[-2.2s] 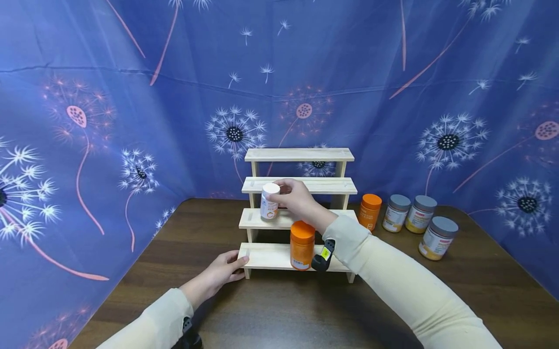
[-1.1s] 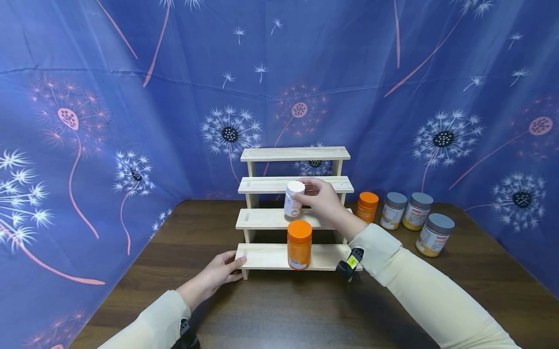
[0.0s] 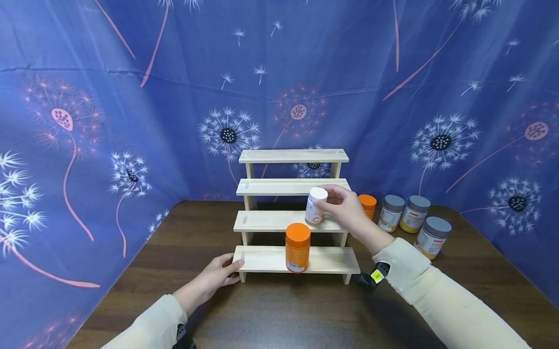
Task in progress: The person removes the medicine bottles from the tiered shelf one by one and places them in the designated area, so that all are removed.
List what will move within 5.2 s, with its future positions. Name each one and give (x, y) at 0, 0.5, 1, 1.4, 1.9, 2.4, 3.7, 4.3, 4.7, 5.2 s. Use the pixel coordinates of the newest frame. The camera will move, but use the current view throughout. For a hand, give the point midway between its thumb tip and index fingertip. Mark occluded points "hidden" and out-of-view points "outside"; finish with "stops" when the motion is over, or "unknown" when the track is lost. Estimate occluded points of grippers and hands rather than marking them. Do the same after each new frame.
small white medicine bottle: (316, 206) (331, 211) (339, 211) (347, 213) (354, 213) (364, 216) (386, 232) (396, 238) (399, 241) (401, 241)
right hand: (322, 195) (338, 200) (348, 200) (356, 200) (363, 201) (374, 203) (396, 221) (406, 230) (410, 232) (412, 232)

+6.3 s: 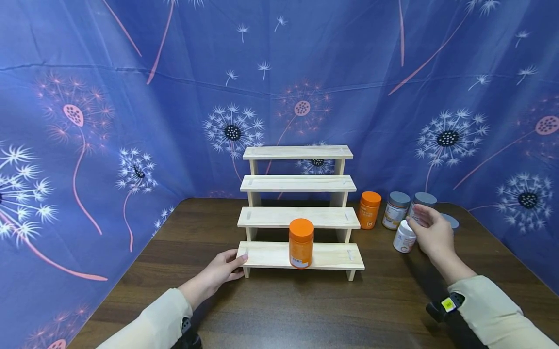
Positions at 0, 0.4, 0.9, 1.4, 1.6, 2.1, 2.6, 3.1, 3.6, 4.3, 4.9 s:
right hand: (421, 211) (415, 208) (402, 207) (383, 213) (372, 216) (351, 225) (326, 235) (304, 246) (305, 248) (305, 249) (308, 244)

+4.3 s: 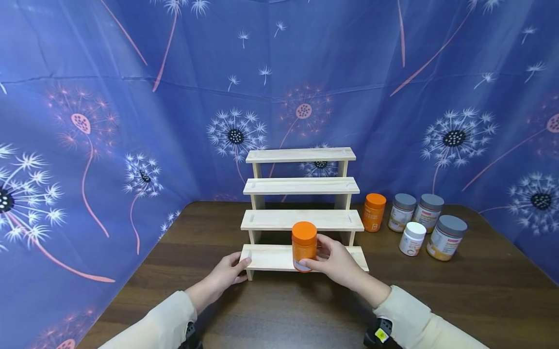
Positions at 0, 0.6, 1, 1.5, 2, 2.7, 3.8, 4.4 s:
orange medicine bottle: (304, 246) (308, 243) (312, 244) (321, 246) (333, 243) (353, 240) (381, 228) (381, 231)
right hand: (307, 251) (310, 246) (314, 248) (324, 250) (336, 245) (357, 240) (387, 229) (388, 231)

